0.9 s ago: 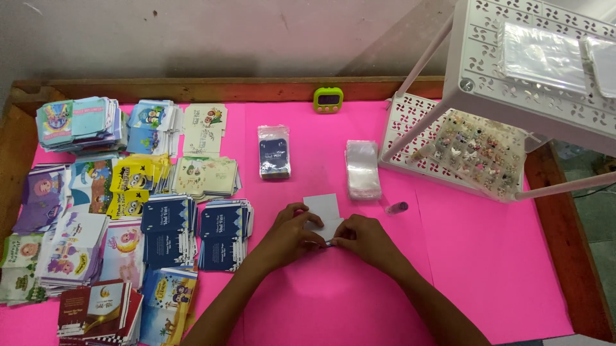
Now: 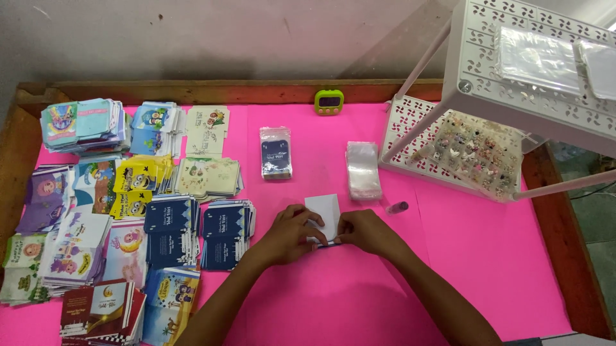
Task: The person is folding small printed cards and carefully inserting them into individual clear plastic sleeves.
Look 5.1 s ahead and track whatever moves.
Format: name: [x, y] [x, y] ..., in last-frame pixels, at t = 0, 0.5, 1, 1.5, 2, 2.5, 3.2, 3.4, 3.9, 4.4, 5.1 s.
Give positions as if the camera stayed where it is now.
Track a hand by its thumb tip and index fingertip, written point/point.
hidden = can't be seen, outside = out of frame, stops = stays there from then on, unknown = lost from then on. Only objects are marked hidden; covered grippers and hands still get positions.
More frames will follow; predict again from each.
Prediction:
white card with navy printed flaps: [324, 220] [324, 221] [323, 221] [324, 221] [324, 221] [325, 223] [323, 222] [324, 221] [327, 221] [315, 250] [316, 246]
left hand: [316, 246]/[323, 244] [317, 247]/[324, 245] [315, 248]/[323, 245] [311, 248]/[321, 245] [311, 250]/[321, 243] [310, 250]/[321, 245] [309, 250]/[319, 243] [311, 251]/[318, 240] [309, 248]/[331, 233] [339, 281]/[321, 249] [321, 238]/[324, 221]
right hand: [341, 241]/[341, 237] [341, 245]/[341, 239] [342, 245]/[342, 240] [333, 244]/[342, 250] [319, 255]/[328, 262] [344, 251]/[351, 259] [320, 254]/[327, 261] [323, 254]/[330, 261] [359, 244]/[364, 253] [335, 239]/[347, 217] [344, 245]/[336, 230]

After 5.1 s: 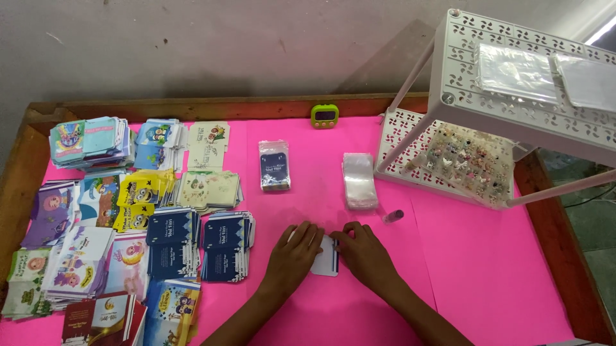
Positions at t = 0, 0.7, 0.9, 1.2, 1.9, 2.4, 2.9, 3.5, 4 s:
right hand: [342, 252]/[334, 237] [348, 253]/[336, 239] [334, 229]/[334, 234] [327, 215]/[345, 229] [338, 235]/[348, 249] [336, 234]/[339, 229] [335, 241]/[339, 239] [337, 243]/[339, 238] [336, 236]/[336, 238]

